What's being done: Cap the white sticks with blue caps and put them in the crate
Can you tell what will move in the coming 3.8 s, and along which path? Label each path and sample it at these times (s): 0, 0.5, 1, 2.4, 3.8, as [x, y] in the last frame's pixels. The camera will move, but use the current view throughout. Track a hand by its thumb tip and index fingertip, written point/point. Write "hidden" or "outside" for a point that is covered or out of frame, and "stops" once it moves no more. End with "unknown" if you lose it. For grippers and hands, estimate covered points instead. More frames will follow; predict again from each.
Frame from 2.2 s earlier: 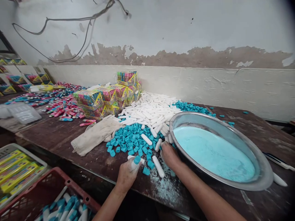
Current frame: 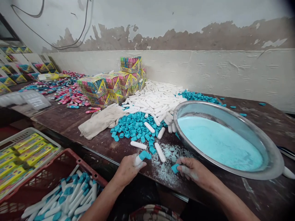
white stick with blue cap: [140, 159] [145, 148] [138, 147] [148, 159] hidden
white stick: [138, 145] [138, 145] [138, 145] [138, 145] [131, 145]
left hand: [145, 163]/[141, 165] [146, 150]/[146, 150] [140, 147]/[142, 145] [148, 160]/[147, 162] [126, 146]/[129, 145]
right hand: [175, 168]/[179, 172] [163, 134]/[161, 128] [149, 132]/[144, 129] [156, 156]/[157, 155] [174, 180]/[171, 175]

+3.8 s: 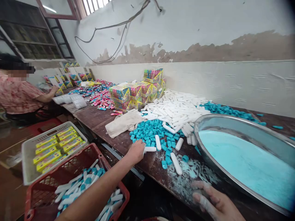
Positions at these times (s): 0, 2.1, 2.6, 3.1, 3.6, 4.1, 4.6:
white stick: [149, 149] hidden hidden [237, 151] [281, 163] [275, 155] [178, 143]
right hand: [194, 194]/[189, 189] [221, 157]/[214, 158] [227, 155]/[222, 157] [232, 161]/[226, 157] [265, 172]/[257, 166] [271, 187]/[256, 177] [209, 177]/[198, 173]

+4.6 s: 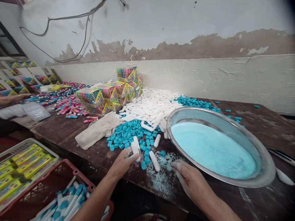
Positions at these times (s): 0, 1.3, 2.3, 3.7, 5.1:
white stick: [135, 150] [148, 168] [86, 188] hidden hidden
blue cap: hidden [153, 166] [94, 182] hidden hidden
left hand: [141, 153]/[141, 155] [149, 172]/[146, 171] [90, 194]/[87, 193] [139, 162]/[139, 157] [138, 162]/[138, 157]
right hand: [177, 169]/[170, 167] [152, 167]/[156, 166] [160, 169]/[158, 167] [202, 150]/[200, 153] unknown

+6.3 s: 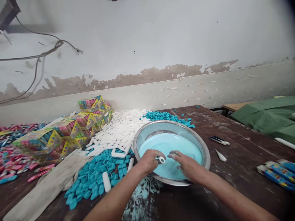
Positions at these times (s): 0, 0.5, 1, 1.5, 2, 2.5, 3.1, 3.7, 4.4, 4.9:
white stick: [161, 160] [157, 158] [94, 199] [92, 204] [95, 207] [103, 214] [111, 213] [94, 212] outside outside
blue cap: hidden hidden hidden hidden [110, 200] [109, 207] [117, 207] [100, 200] [88, 209] [89, 210]
left hand: [160, 162]/[167, 160] [158, 161]/[160, 160] [98, 197]/[101, 192] [95, 202]/[99, 195] [98, 206]/[101, 200] [107, 217]/[111, 204] [110, 214]/[113, 212] [99, 207]/[97, 210] [95, 209]/[97, 208] [94, 210]/[96, 208]
right hand: [178, 166]/[170, 161] [159, 156]/[159, 154] unknown

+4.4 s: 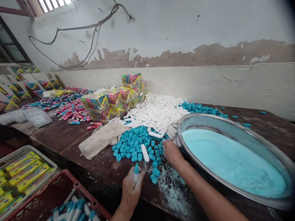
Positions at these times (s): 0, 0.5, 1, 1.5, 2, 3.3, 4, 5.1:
white stick: [136, 177] [136, 178] [137, 178] [140, 174] [145, 178] [158, 191] hidden hidden
white stick: [145, 153] [145, 153] [145, 153] [145, 153] [145, 153] [145, 153] [145, 153] [153, 153]
blue cap: [136, 169] [137, 170] [138, 170] [142, 166] [147, 169] hidden hidden hidden
blue cap: hidden hidden [159, 146] [159, 157] [156, 173] [164, 191] hidden hidden
left hand: [143, 172]/[142, 172] [143, 173]/[142, 171] [143, 173]/[143, 172] [148, 169]/[148, 168] [154, 176]/[153, 179] [152, 189]/[154, 188] outside/[73, 218] [155, 158]/[151, 153]
right hand: [163, 146]/[162, 146] [162, 145]/[161, 143] [161, 150]/[157, 147] [159, 155]/[161, 155] [158, 174]/[159, 173] [166, 188]/[168, 189] [175, 199]/[173, 195] [169, 173]/[165, 172]

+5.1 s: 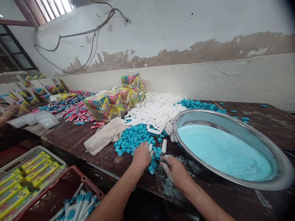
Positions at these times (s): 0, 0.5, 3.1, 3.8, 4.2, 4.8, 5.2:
white stick: [150, 148] [154, 159] [204, 148] [213, 144] [157, 141] [138, 165] [146, 166]
left hand: [152, 152]/[149, 148] [155, 154]/[154, 154] [161, 164]/[161, 156] [212, 150]/[213, 147] [164, 149]/[163, 148] [142, 171]/[145, 169] [151, 171]/[152, 167]
right hand: [163, 164]/[160, 163] [161, 161]/[158, 158] [208, 152]/[206, 149] [235, 162]/[229, 163] [196, 182]/[185, 177] [155, 173]/[153, 173] [158, 170]/[155, 169]

